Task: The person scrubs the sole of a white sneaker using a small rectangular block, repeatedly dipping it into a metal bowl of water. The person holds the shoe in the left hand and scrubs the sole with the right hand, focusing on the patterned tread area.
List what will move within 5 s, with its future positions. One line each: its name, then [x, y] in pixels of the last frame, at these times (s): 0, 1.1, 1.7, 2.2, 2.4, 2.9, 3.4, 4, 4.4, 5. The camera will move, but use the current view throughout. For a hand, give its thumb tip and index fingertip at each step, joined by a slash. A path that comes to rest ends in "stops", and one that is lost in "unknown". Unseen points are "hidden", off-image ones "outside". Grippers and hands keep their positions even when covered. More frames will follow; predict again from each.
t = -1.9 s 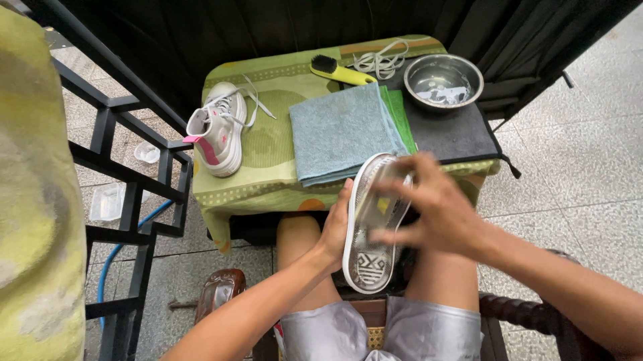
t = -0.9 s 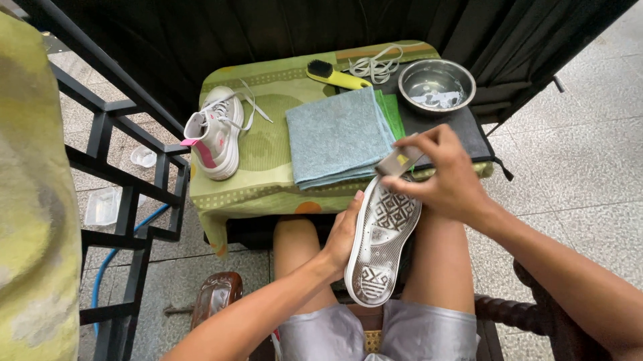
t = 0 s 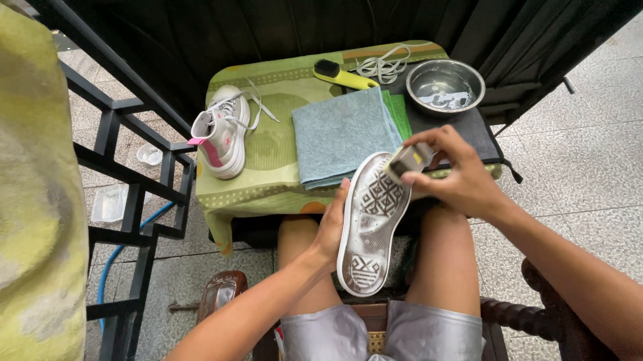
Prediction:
white unlaced sneaker with brown sole: [373, 225] [364, 208] [376, 222] [371, 218] [366, 214] [369, 219] [354, 155] [338, 130] stops
small rectangular block brush: [409, 160] [375, 238] [376, 239] [382, 228] [374, 259] [390, 199] [465, 110] [463, 100] [459, 73] [453, 57]
left hand: [354, 171]/[386, 189] [334, 175]/[374, 179] [353, 182]/[384, 200] [349, 165]/[386, 190] [346, 170]/[378, 187] [344, 170]/[384, 186] [383, 122]/[365, 101] [379, 138]/[359, 112] stops
right hand: [402, 183]/[407, 141] [369, 276]/[365, 228] [368, 272]/[363, 226] [376, 266]/[370, 219] [374, 304]/[361, 252] [384, 235]/[386, 188] [479, 111]/[477, 97] [458, 105]/[473, 84] [442, 87]/[463, 62] [437, 70]/[455, 47]

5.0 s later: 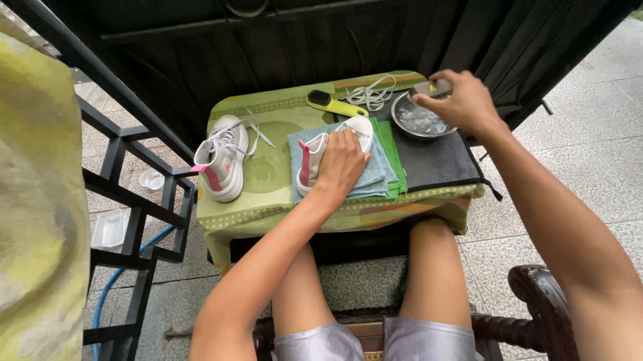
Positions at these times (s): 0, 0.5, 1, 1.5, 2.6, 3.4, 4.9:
white unlaced sneaker with brown sole: [329, 153] [329, 155] [329, 155] [329, 156] [325, 152] [360, 249] [375, 264]
small rectangular block brush: [430, 89] [428, 84] [425, 107] [425, 100] [435, 108] [365, 213] [389, 198]
left hand: [367, 160]/[348, 140] [366, 159]/[348, 138] [367, 159]/[349, 137] [367, 160]/[350, 137] [369, 153]/[349, 136] [331, 209]/[366, 209] [356, 220]/[388, 220]
right hand: [416, 101]/[431, 81] [415, 101]/[437, 74] [412, 121]/[432, 95] [410, 117]/[434, 88] [432, 111]/[446, 96] [364, 250]/[357, 198] [382, 230]/[383, 185]

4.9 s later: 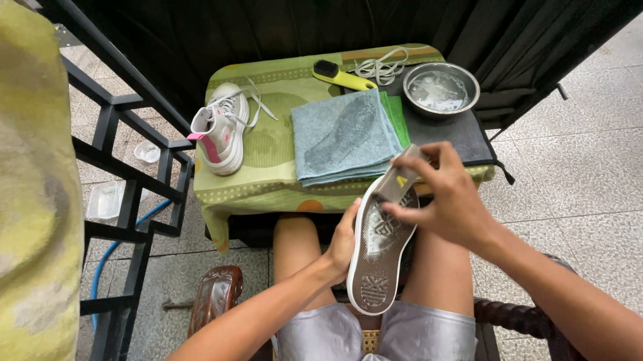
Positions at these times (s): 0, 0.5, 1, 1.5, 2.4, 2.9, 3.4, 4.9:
white unlaced sneaker with brown sole: [380, 246] [379, 252] [380, 247] [385, 252] [363, 231] [358, 223] [354, 218] [362, 203]
small rectangular block brush: [400, 178] [382, 203] [392, 194] [389, 191] [386, 203] [382, 211] [394, 187] [356, 181]
left hand: [363, 200]/[395, 201] [361, 206]/[390, 208] [368, 200]/[399, 208] [367, 203]/[403, 212] [342, 181]/[378, 191] [338, 176]/[375, 181] [332, 176]/[365, 176] [351, 151]/[381, 157]
right hand: [390, 211]/[395, 162] [381, 241]/[378, 189] [384, 222]/[391, 179] [382, 218]/[387, 176] [381, 233]/[384, 186] [373, 249]/[376, 198] [386, 220]/[392, 173] [352, 217]/[343, 170]

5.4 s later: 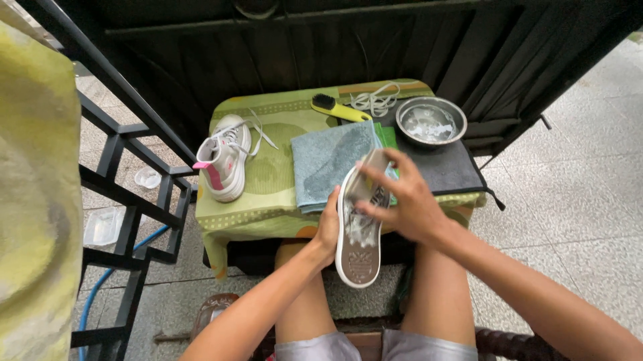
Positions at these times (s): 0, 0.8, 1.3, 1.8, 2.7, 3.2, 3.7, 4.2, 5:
small rectangular block brush: [369, 178] [353, 206] [376, 170] [354, 187] [355, 180] [372, 171] [365, 183] [380, 192] [375, 204]
right hand: [360, 206]/[359, 166] [350, 241]/[340, 198] [367, 198]/[369, 159] [348, 221]/[346, 179] [346, 212]/[342, 174] [363, 198]/[365, 158] [355, 213]/[359, 175] [373, 220]/[374, 180] [377, 238]/[373, 193]

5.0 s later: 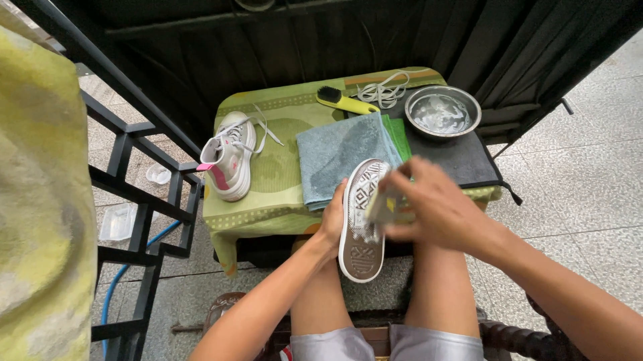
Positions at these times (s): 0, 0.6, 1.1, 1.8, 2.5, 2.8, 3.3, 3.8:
small rectangular block brush: [385, 202] [358, 198] [359, 234] [356, 251] [367, 223] [371, 227] [369, 249] [375, 242]
left hand: [348, 172]/[380, 185] [348, 181]/[372, 196] [346, 184]/[371, 199] [346, 181]/[368, 197] [354, 174]/[377, 195] [362, 162]/[386, 185] [347, 175]/[386, 183] [349, 177]/[382, 186]
right hand: [387, 236]/[383, 189] [355, 234]/[341, 189] [357, 269]/[350, 228] [357, 288]/[347, 249] [358, 259]/[355, 212] [364, 264]/[365, 220] [367, 286]/[364, 240] [369, 263]/[372, 226]

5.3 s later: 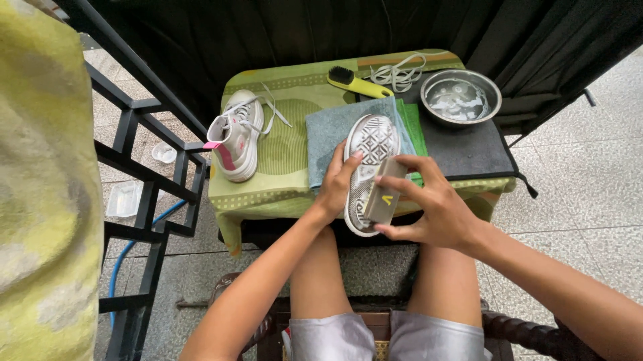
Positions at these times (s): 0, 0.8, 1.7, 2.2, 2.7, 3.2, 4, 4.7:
small rectangular block brush: [385, 193] [397, 183] [395, 207] [379, 225] [397, 169] [380, 228] [372, 209] [372, 208]
right hand: [376, 230]/[377, 179] [385, 216]/[395, 170] [386, 248]/[390, 196] [371, 263]/[372, 210] [385, 200]/[393, 153] [381, 270]/[368, 221] [370, 252]/[359, 202] [368, 243]/[362, 191]

